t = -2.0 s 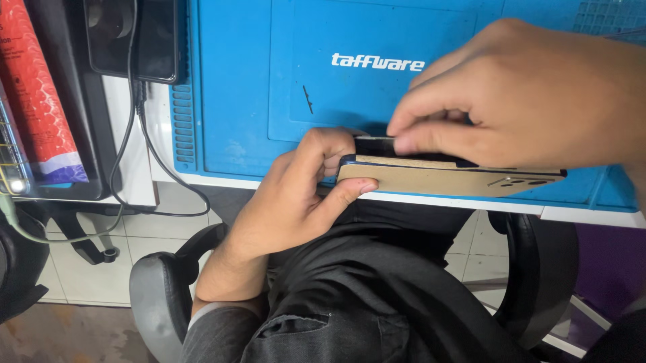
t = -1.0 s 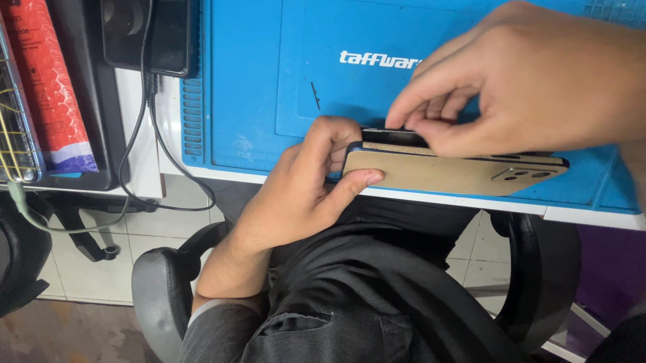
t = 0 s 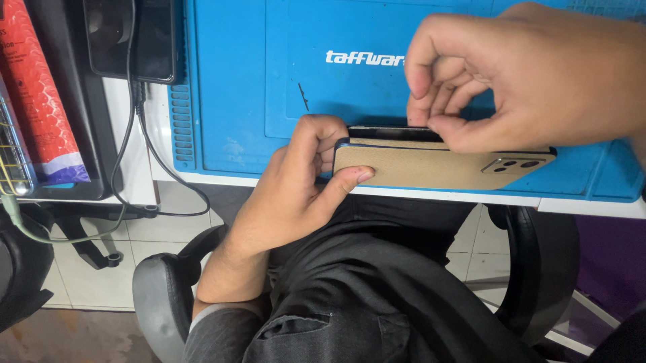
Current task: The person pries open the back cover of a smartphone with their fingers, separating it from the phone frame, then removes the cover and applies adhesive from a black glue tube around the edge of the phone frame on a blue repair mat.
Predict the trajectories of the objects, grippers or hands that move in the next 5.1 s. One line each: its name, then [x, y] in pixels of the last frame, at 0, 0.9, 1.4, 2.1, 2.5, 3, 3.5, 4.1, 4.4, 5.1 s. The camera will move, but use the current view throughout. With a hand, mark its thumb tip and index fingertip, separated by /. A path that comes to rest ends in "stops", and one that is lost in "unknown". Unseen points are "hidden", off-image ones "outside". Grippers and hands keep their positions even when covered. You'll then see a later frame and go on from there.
smartphone with tan back cover: [444, 161] [440, 165] [440, 169] [454, 160] [450, 157] [447, 153] [446, 148] [452, 151] [446, 152] [445, 150]
right hand: [426, 132]/[420, 82] [426, 134]/[417, 121] [430, 146]/[409, 130] [438, 136]/[424, 127] [451, 131]/[432, 121] [447, 117]/[428, 111] [440, 125]/[420, 118] [448, 129]/[429, 119] [450, 127]/[429, 121] [435, 125]/[416, 116]

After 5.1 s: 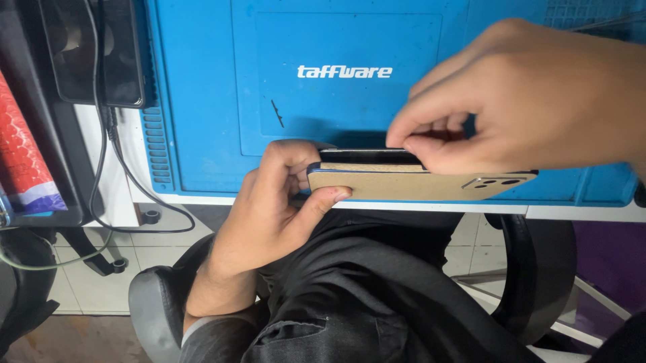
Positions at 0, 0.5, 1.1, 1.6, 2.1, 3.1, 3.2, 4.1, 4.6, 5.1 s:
smartphone with tan back cover: [421, 178] [423, 178] [426, 172] [429, 172] [422, 172] [410, 175] [410, 177] [401, 186] [407, 192] [410, 191]
left hand: [341, 192]/[314, 161] [345, 190]/[318, 160] [346, 188]/[319, 158] [350, 186]/[324, 158] [342, 180]/[319, 155] [331, 185]/[307, 160] [331, 187]/[308, 160] [325, 196]/[300, 171] [332, 208]/[306, 183] [334, 207]/[308, 181]
right hand: [409, 152]/[391, 141] [438, 158]/[402, 144] [456, 114]/[437, 106] [458, 82]/[431, 77] [425, 147]/[418, 132] [430, 153]/[412, 137] [436, 156]/[404, 140] [440, 121]/[413, 110] [388, 183]/[380, 158] [416, 142]/[419, 131]

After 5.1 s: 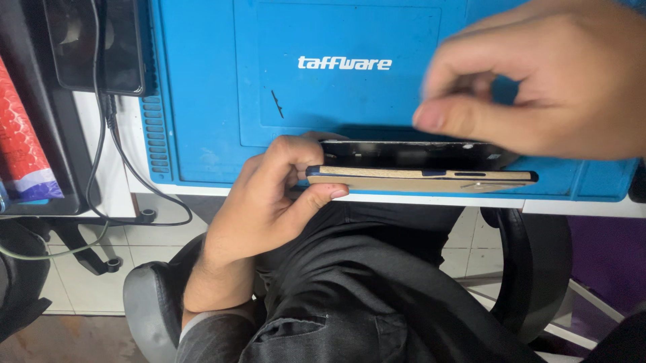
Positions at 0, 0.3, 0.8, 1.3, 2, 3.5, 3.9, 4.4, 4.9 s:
smartphone with tan back cover: [421, 174] [424, 173] [423, 173] [422, 171] [418, 169] [405, 169] [407, 169] [396, 171] [397, 172]
left hand: [341, 193]/[313, 165] [344, 191]/[316, 166] [339, 190]/[318, 165] [343, 188]/[325, 161] [343, 185]/[325, 155] [326, 181]/[308, 151] [328, 181]/[310, 151] [324, 181]/[306, 153] [323, 184]/[307, 156]
right hand: [428, 120]/[431, 111] [427, 138]/[407, 131] [431, 138]/[417, 129] [397, 142]/[392, 133] [427, 148]/[392, 130] [442, 149]/[412, 132] [450, 148]/[417, 135] [445, 139]/[417, 130] [488, 92]/[469, 70]

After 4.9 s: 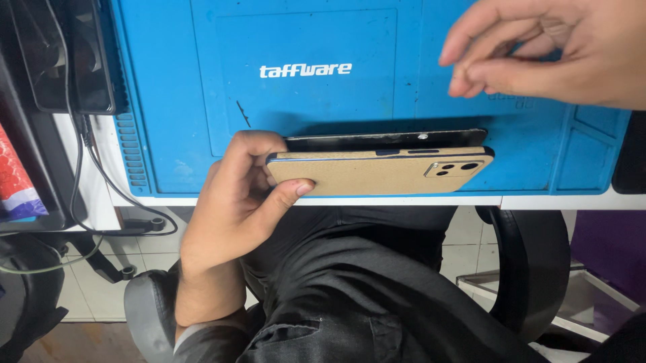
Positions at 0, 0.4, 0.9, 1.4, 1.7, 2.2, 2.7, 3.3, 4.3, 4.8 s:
smartphone with tan back cover: [378, 167] [356, 166] [355, 164] [357, 164] [358, 165] stops
left hand: [303, 183]/[285, 155] [281, 177]/[262, 148] [283, 178]/[262, 149] [282, 178]/[263, 148] [284, 178]/[263, 149] [282, 179]/[263, 149] [283, 180]/[264, 150] [282, 181]/[264, 153] [281, 189]/[263, 164] [281, 184]/[263, 156]
right hand: [472, 79]/[452, 58] [403, 118]/[390, 110] [396, 131]/[384, 122] [412, 137]/[388, 125] [421, 134]/[390, 127] [413, 134]/[390, 128] [418, 138]/[389, 132] [436, 112]/[398, 115] [424, 94]/[411, 87] [414, 139]/[401, 126]

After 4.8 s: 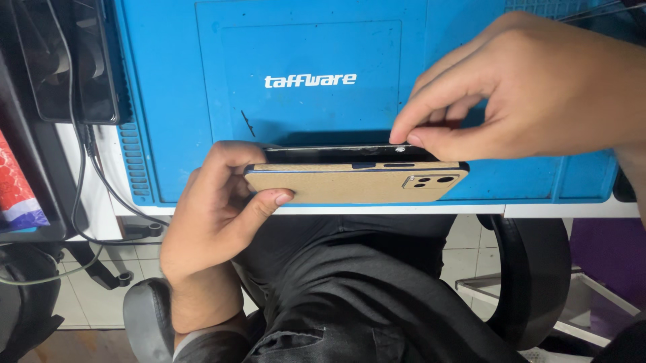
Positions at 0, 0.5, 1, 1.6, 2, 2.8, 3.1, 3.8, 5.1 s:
smartphone with tan back cover: [357, 177] [356, 178] [356, 179] [355, 179] [354, 180] [352, 179] [354, 179] [353, 178] [392, 184]
left hand: [281, 192]/[262, 164] [282, 193]/[263, 164] [280, 192]/[261, 164] [280, 193]/[258, 163] [282, 193]/[259, 165] [281, 194]/[257, 165] [281, 194]/[258, 166] [282, 192]/[259, 164] [289, 181]/[275, 130]
right hand: [417, 147]/[404, 133] [439, 152]/[410, 138] [437, 151]/[411, 144] [448, 154]/[416, 147] [450, 152]/[414, 147] [463, 138]/[447, 125] [448, 149]/[435, 136] [453, 151]/[436, 135] [451, 297]/[448, 83]

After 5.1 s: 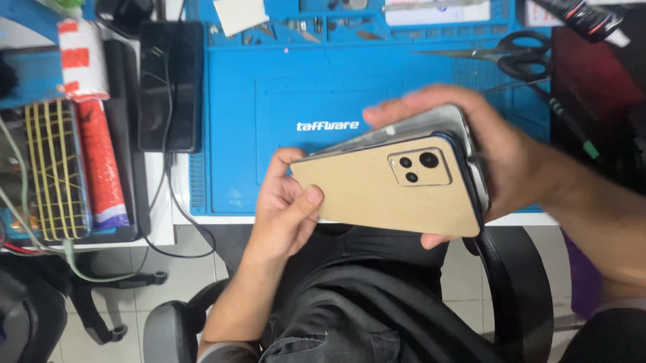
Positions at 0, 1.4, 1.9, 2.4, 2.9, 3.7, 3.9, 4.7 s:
smartphone with tan back cover: [389, 182] [410, 190] [407, 196] [396, 186] [391, 180] [390, 173] [389, 172] [385, 167]
left hand: [315, 191]/[304, 157] [414, 210]/[379, 160] [410, 210]/[379, 170] [403, 204]/[367, 162] [400, 200]/[358, 156] [400, 192]/[359, 151] [400, 189]/[359, 150] [399, 188]/[352, 143]
right hand: [430, 247]/[410, 106] [455, 141]/[442, 135] [466, 165]/[458, 162] [446, 147]/[427, 142] [435, 125]/[420, 113] [436, 133]/[418, 123] [449, 132]/[421, 116] [415, 111]/[406, 104]

